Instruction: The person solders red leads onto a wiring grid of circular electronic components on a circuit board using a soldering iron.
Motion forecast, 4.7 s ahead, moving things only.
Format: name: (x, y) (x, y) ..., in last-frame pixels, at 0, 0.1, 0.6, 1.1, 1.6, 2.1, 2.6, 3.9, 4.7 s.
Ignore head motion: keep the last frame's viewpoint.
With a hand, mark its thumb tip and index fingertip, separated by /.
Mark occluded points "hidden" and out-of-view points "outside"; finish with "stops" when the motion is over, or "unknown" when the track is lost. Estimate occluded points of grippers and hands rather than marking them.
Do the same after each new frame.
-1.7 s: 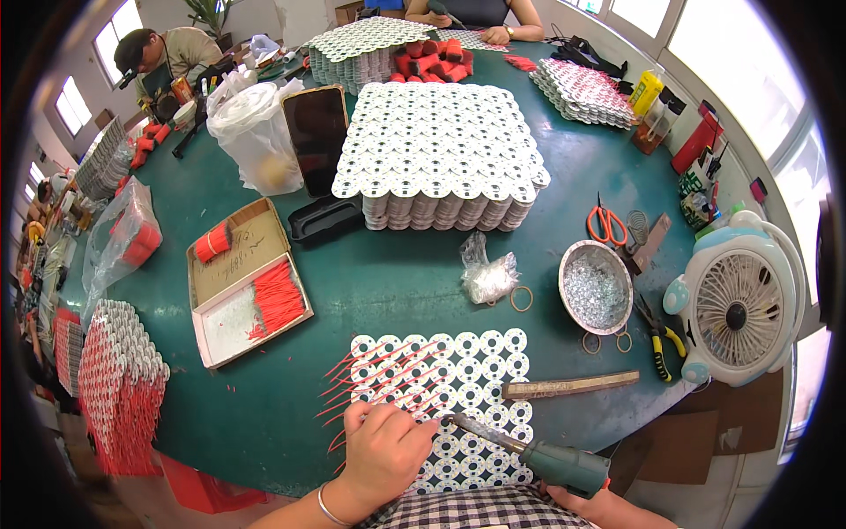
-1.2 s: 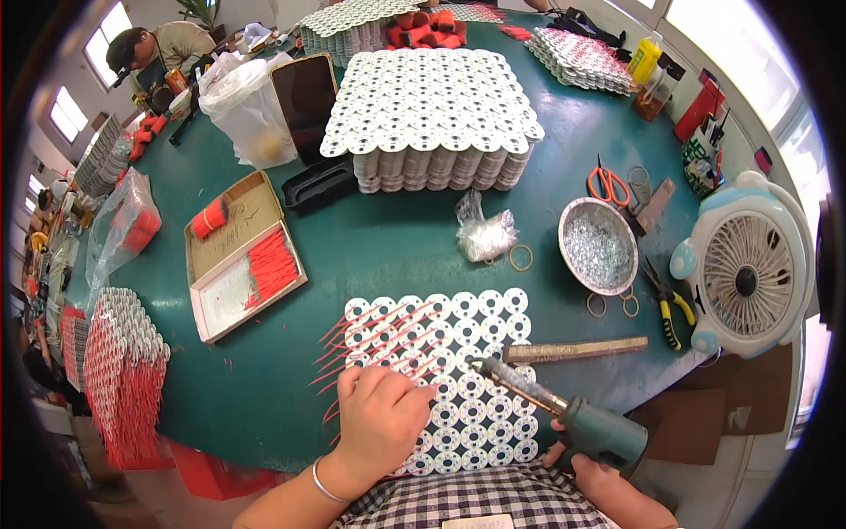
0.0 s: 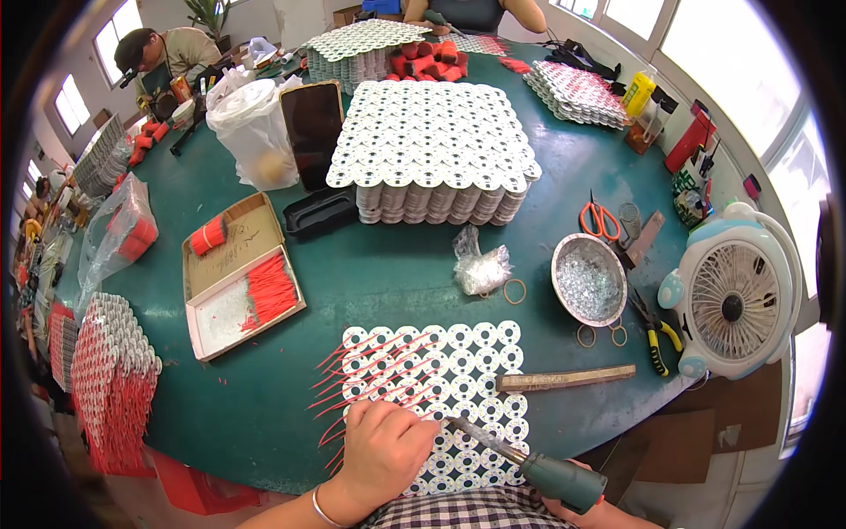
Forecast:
green soldering gun: (538, 469) (536, 467) (602, 399) (592, 397) (597, 394) (592, 400) (594, 439) (551, 478) (532, 478)
small bunch of red leads: hidden hidden hidden hidden (275, 274) (259, 284) (394, 445) (434, 445) (427, 445)
left hand: (430, 436)/(433, 431) (427, 437)/(430, 432) (307, 343)/(305, 329) (277, 287)/(280, 276) (269, 274)/(271, 270) (265, 300)/(270, 288) (379, 455)/(384, 439) (415, 458)/(424, 448) (414, 459)/(419, 450)
right hand: (536, 494)/(538, 470) (536, 493)/(538, 467) (593, 438)/(585, 408) (589, 440)/(584, 405) (590, 439)/(584, 400) (584, 445)/(574, 408) (592, 480)/(566, 456) (546, 500)/(551, 472) (535, 505)/(531, 487)

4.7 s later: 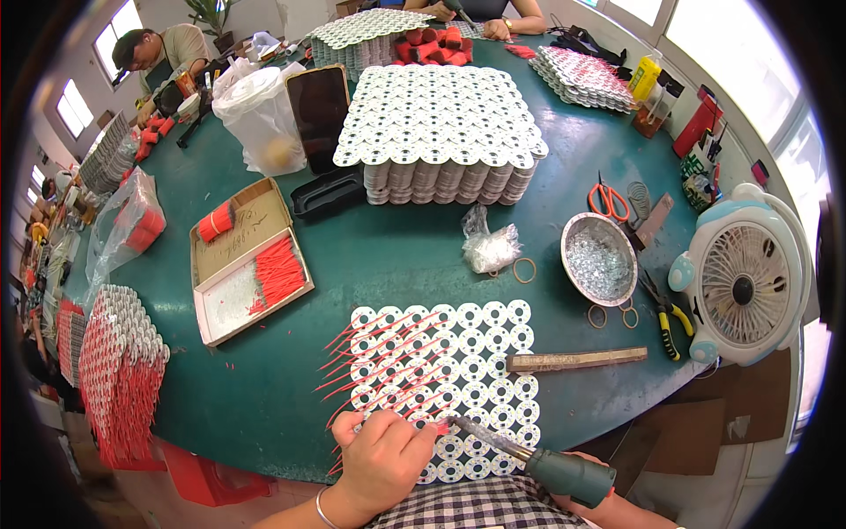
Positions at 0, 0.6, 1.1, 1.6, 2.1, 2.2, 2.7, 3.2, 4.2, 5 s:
green soldering gun: (545, 466) (564, 469) (551, 471) (582, 461) (553, 477) (552, 477) (567, 472) (566, 479) (548, 484) (567, 486)
small bunch of red leads: (439, 427) (448, 435) (448, 436) (444, 442) (442, 452) (441, 451) (441, 452) (449, 457) (446, 453) (440, 469)
left hand: (426, 442)/(431, 432) (433, 449)/(439, 439) (435, 449)/(438, 439) (431, 447)/(434, 440) (431, 460)/(437, 454) (432, 460)/(436, 456) (431, 462)/(437, 455) (437, 467)/(441, 462) (432, 465)/(437, 460) (426, 480)/(434, 473)
right hand: (547, 494)/(543, 475) (555, 494)/(558, 471) (551, 498)/(550, 479) (556, 502)/(557, 484) (556, 502)/(555, 485) (555, 502)/(555, 485) (561, 501)/(557, 482) (567, 510)/(564, 490) (554, 509)/(552, 488) (569, 510)/(566, 482)

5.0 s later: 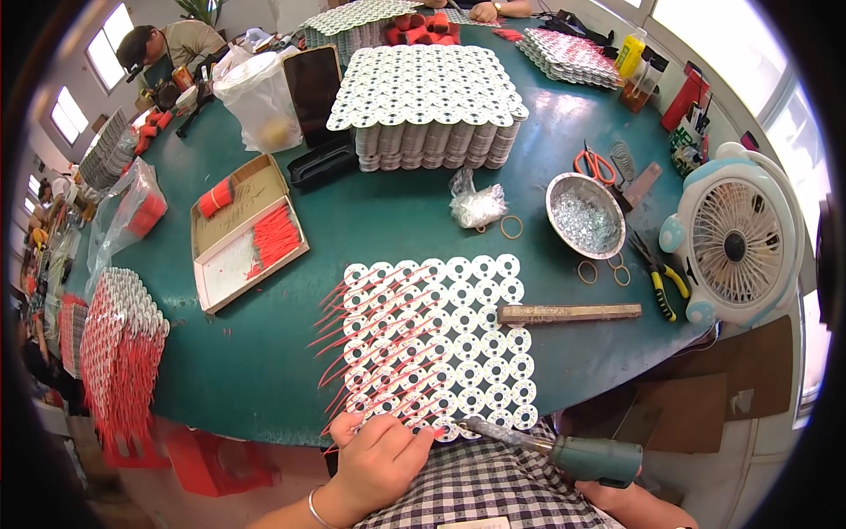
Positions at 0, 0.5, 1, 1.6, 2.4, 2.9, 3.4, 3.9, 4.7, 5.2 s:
green soldering gun: (567, 452) (550, 456) (603, 409) (554, 331) (558, 331) (613, 409) (591, 454) (585, 446) (564, 458) (559, 461)
small bunch of red leads: (435, 432) (436, 435) (435, 426) (500, 402) (504, 406) (419, 433) (435, 432) (434, 437) (444, 438) (446, 438)
left hand: (421, 446)/(428, 437) (425, 447)/(428, 440) (421, 442)/(432, 430) (495, 405)/(504, 409) (507, 420)/(509, 414) (417, 443)/(417, 431) (416, 449)/(425, 437) (420, 451)/(435, 442) (428, 451)/(441, 444) (439, 448)/(441, 443)
right hand: (572, 478)/(566, 449) (559, 488)/(557, 459) (602, 446)/(587, 420) (553, 393)/(540, 362) (556, 390)/(556, 385) (596, 472)/(562, 405) (587, 488)/(575, 464) (590, 478)/(580, 456) (571, 483)/(570, 462) (569, 481)/(565, 462)

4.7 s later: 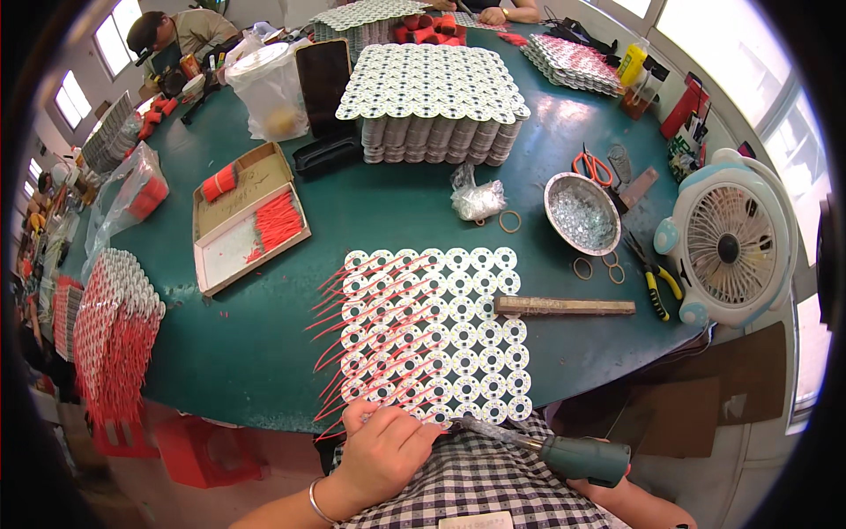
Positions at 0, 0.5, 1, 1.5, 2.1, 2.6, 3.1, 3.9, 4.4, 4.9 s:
green soldering gun: (556, 452) (552, 455) (613, 387) (605, 310) (553, 318) (540, 319) (592, 307) (555, 329) stops
small bunch of red leads: (438, 427) (441, 427) (418, 430) (440, 278) (448, 278) (446, 277) (442, 274) (454, 285) stops
left hand: (422, 440)/(435, 432) (432, 437)/(435, 431) (407, 432)/(413, 429) (427, 291)/(439, 280) (434, 289)/(445, 276) (435, 287)/(445, 276) (439, 280)/(440, 273) (450, 295)/(452, 288) stops
right hand: (563, 478)/(562, 456) (561, 476)/(558, 456) (615, 425)/(603, 391) (614, 349)/(605, 311) (567, 350)/(561, 321) (558, 351)/(559, 323) (599, 351)/(592, 310) (569, 364)/(563, 334) stops

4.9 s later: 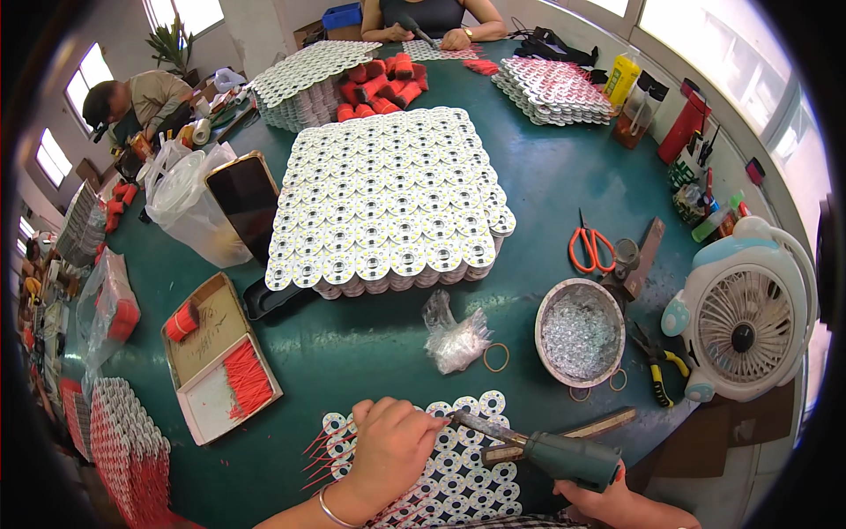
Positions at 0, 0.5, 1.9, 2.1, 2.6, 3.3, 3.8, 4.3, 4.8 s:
green soldering gun: (543, 450) (596, 429) (533, 475) (571, 467) (554, 483) (542, 484) (566, 476) (547, 487) (584, 463)
small bunch of red leads: (442, 421) (438, 418) (434, 436) (436, 437) (442, 443) (444, 443) (434, 458) (438, 460) hidden
left hand: (436, 428)/(435, 431) (433, 427)/(434, 424) (426, 447)/(434, 443) (428, 445)/(433, 443) (431, 456)/(441, 449) (436, 455)/(444, 451) (428, 469)/(434, 464) stops
right hand: (558, 485)/(554, 455) (597, 469)/(598, 428) (541, 505)/(553, 473) (552, 502)/(558, 481) (550, 512)/(558, 497) (543, 511)/(555, 484) (556, 512)/(561, 492) (551, 517)/(554, 499) (580, 500)/(578, 467)

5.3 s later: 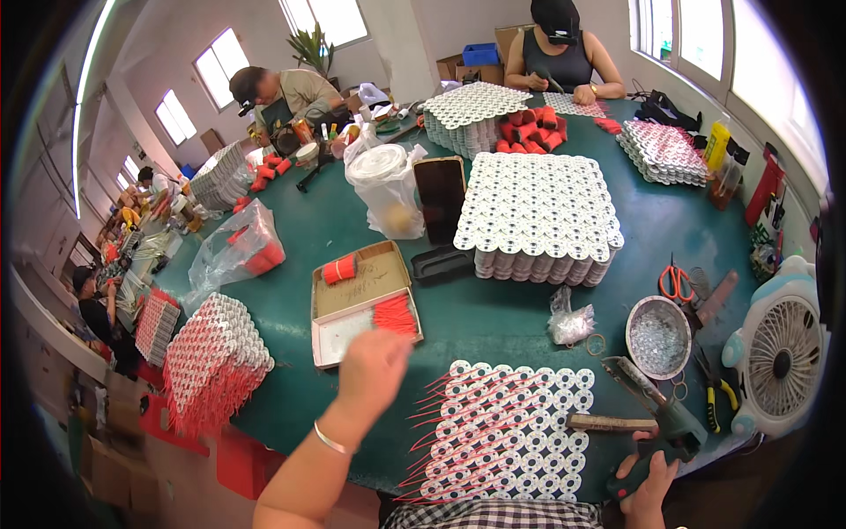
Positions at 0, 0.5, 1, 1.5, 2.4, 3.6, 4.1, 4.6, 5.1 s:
green soldering gun: (671, 415) (673, 418) (675, 417) (672, 416) (582, 456) (610, 426) (628, 508) (615, 500) (603, 492)
small bunch of red leads: hidden hidden (394, 310) (366, 300) (540, 478) (540, 467) (507, 451) (536, 432) (536, 431)
left hand: (412, 355)/(414, 346) (396, 317)/(398, 312) (393, 315)/(395, 311) (371, 306)/(373, 298) (535, 483)/(544, 486) (538, 474)/(536, 473) (503, 451)/(507, 448) (521, 442)/(530, 437) (523, 441)/(532, 438)
right hand: (663, 449)/(664, 426) (661, 450)/(666, 424) (661, 451)/(662, 427) (660, 451)/(661, 426) (586, 498)/(570, 457) (617, 466)/(593, 435) outside/(610, 508) (599, 521)/(605, 498) (594, 516)/(602, 496)

